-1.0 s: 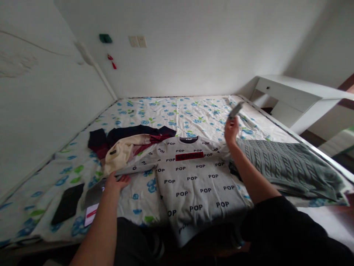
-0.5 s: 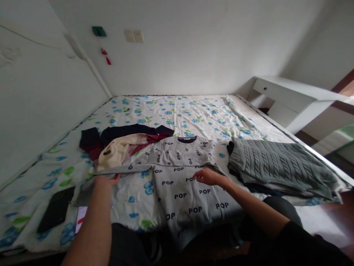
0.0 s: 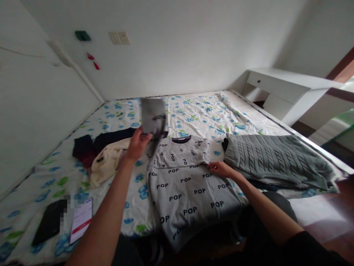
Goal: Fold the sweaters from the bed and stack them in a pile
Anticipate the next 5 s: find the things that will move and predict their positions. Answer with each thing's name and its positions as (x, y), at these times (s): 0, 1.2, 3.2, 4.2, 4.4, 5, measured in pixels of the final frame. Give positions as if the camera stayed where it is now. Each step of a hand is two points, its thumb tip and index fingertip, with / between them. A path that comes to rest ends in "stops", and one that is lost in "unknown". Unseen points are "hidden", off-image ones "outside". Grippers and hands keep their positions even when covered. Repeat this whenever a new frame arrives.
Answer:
grey sweater with POP print: (188, 181) (187, 180) (186, 178) (187, 175) (185, 174) (184, 171)
left hand: (157, 137)/(153, 126) (146, 176)/(144, 170) (159, 198)/(155, 197) (150, 149)/(150, 147) (161, 140)/(160, 138) (163, 131)/(162, 129)
right hand: (212, 170)/(207, 168) (216, 169)/(214, 165) unknown

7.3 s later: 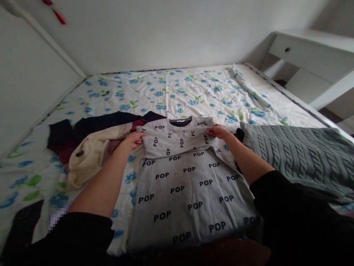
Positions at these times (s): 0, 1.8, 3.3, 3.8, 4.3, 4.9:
grey sweater with POP print: (185, 168) (190, 179) (190, 176) (191, 186) (189, 186) (189, 184)
left hand: (148, 133)/(144, 133) (179, 217)/(188, 208) (151, 181)/(144, 180) (144, 208)/(138, 203) (144, 202)/(141, 194) (152, 183)/(145, 179)

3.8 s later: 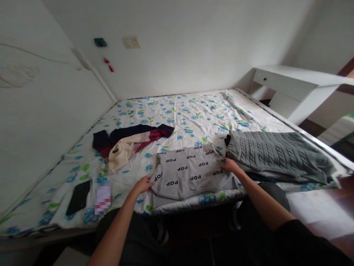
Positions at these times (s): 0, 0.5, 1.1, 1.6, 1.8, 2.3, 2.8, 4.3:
left hand: (159, 182)/(154, 181) (159, 179)/(156, 175) (165, 166)/(159, 166) (167, 158)/(164, 159) (165, 156)/(162, 156) (177, 178)/(179, 174) (178, 192)/(182, 191) (165, 157)/(162, 154)
right hand: (222, 168)/(222, 163) (224, 168)/(224, 161) (217, 157)/(218, 156) (210, 151)/(213, 154) (212, 147)/(214, 148) (211, 172)/(207, 168) (215, 186)/(210, 184) (213, 151)/(214, 146)

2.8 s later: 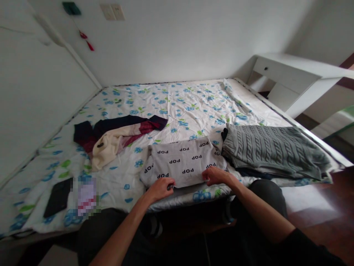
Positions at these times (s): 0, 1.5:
left hand: (170, 191)/(174, 190) (156, 153)/(152, 149)
right hand: (209, 183)/(204, 181) (208, 146)/(209, 141)

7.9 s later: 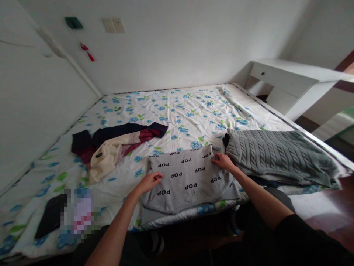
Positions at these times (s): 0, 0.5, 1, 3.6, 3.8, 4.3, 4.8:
grey sweater with POP print: (185, 177) (186, 177) (184, 179) (278, 153) stops
left hand: (162, 180)/(162, 179) (162, 178)/(163, 179) (164, 180)/(165, 169) (221, 171)/(217, 168) (190, 173)/(187, 170) (116, 177)/(114, 171) (113, 171)/(108, 166)
right hand: (213, 160)/(214, 157) (218, 157)/(217, 155) (205, 165)/(206, 155) unknown

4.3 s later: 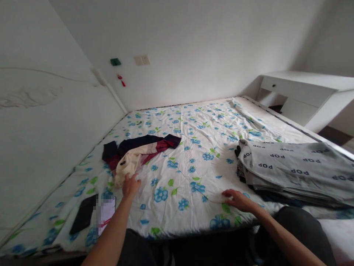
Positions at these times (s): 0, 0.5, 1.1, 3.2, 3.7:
cream, maroon and navy sweater: (137, 153) (137, 153) (171, 190) hidden (184, 180)
left hand: (138, 181)/(137, 175) (136, 175)/(132, 171) (217, 238)/(220, 233) unknown

